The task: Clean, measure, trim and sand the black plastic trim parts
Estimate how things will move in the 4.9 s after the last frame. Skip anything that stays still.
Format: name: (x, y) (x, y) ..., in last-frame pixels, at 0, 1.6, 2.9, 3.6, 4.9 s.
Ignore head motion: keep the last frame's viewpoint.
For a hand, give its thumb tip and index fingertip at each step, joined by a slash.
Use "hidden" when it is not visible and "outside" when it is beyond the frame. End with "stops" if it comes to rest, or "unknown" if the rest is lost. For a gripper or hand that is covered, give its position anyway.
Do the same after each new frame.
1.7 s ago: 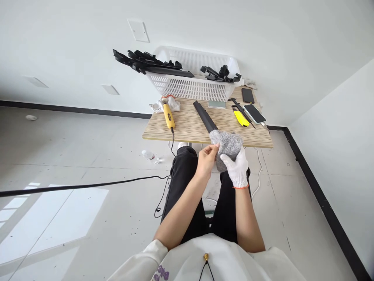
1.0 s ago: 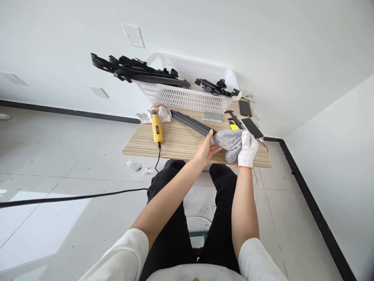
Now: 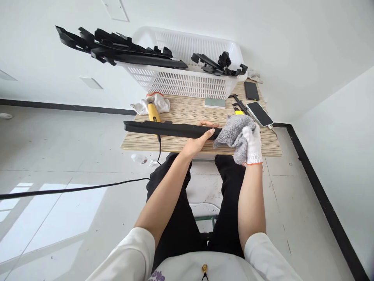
long black plastic trim part: (188, 130) (172, 132) (177, 124) (180, 126) (180, 127)
grey cleaning cloth: hidden (238, 136) (231, 134) (234, 132) (228, 130)
left hand: (215, 129)/(211, 126) (218, 144)/(214, 128) (208, 129)/(207, 120) stops

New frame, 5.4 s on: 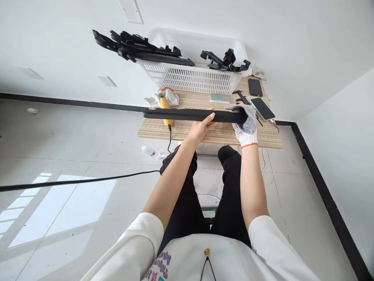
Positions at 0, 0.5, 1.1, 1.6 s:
long black plastic trim part: (195, 115) (196, 106) (190, 97) (195, 100)
grey cleaning cloth: (248, 119) (232, 108) (223, 104) (228, 97)
left hand: (213, 114)/(213, 109) (211, 106)/(211, 103) (209, 94)/(209, 95) (208, 100)/(206, 96)
right hand: (247, 110)/(237, 111) (244, 100)/(238, 102) (230, 94)/(236, 91) (231, 96)/(238, 93)

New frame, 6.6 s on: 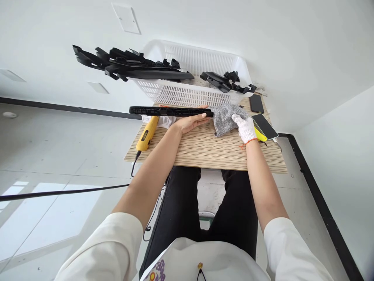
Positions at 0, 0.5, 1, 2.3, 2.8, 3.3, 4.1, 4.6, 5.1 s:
long black plastic trim part: (187, 112) (187, 112) (186, 112) (179, 117) (179, 116) (179, 117) (179, 117) (182, 119) (178, 113)
grey cleaning cloth: (226, 119) (226, 119) (226, 120) (226, 123) (226, 123) (226, 124) (228, 125) (226, 129) (224, 128)
left hand: (205, 114)/(209, 104) (205, 114)/(208, 104) (204, 114)/(207, 103) (205, 113)/(209, 112) (206, 115)/(209, 112) (206, 115)/(209, 111) (207, 117)/(209, 112) (210, 121)/(213, 112) (205, 115)/(209, 111)

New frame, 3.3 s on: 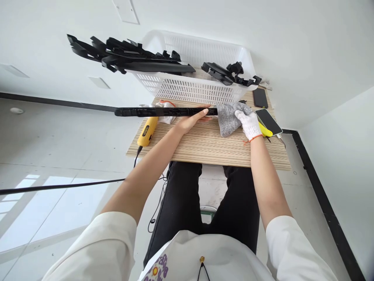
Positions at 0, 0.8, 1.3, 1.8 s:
left hand: (207, 110)/(210, 106) (208, 111)/(211, 106) (212, 116)/(214, 106) (207, 110)/(211, 106)

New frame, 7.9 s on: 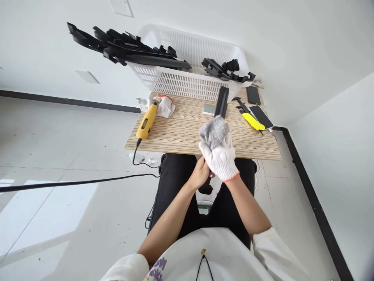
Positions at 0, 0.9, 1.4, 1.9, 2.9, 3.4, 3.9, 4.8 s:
long black plastic trim part: (219, 114) (214, 142) (212, 158) (208, 155) (211, 152) (211, 150) (214, 148) (204, 150)
grey cleaning cloth: (214, 131) (211, 128) (210, 126) (207, 119) (203, 180) (211, 179) (236, 138) (236, 138)
left hand: (216, 156)/(214, 162) (220, 152)/(218, 156) (221, 158)/(218, 155) (217, 180)/(217, 186) (199, 188)/(210, 184) (187, 174)/(213, 176) (200, 171)/(213, 179) (195, 178)/(202, 171)

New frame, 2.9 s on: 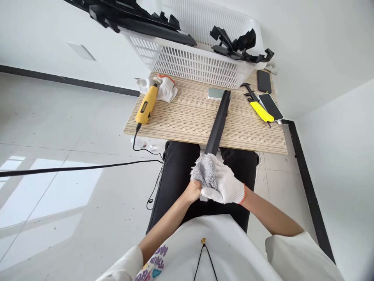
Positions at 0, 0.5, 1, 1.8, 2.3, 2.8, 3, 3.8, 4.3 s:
long black plastic trim part: (214, 140) (214, 139) (217, 137) (206, 139) (202, 139) (206, 140) (206, 140) (203, 147) (208, 152)
grey cleaning cloth: (206, 171) (215, 170) (247, 126) stops
yellow utility knife: (261, 112) (261, 112) (261, 112) (257, 107) (246, 113) stops
black caliper: (254, 96) (254, 96) (254, 96) (254, 96) (253, 95) (265, 87) (301, 81) (211, 120) (210, 123)
left hand: (200, 178)/(211, 174) (188, 162)/(215, 165) (201, 160)/(215, 169) (196, 167)/(203, 160) (199, 173)/(207, 163) (209, 171)/(211, 165) (209, 171)/(213, 165) (218, 173)/(217, 181) (218, 177)/(214, 176)
right hand: (206, 181)/(199, 168) (212, 189)/(206, 172) (245, 134)/(254, 117) (255, 103)/(260, 105) (256, 106)/(259, 102) (265, 102)/(266, 105) (286, 106)/(288, 108) (216, 139)/(218, 137) (214, 143)/(215, 136)

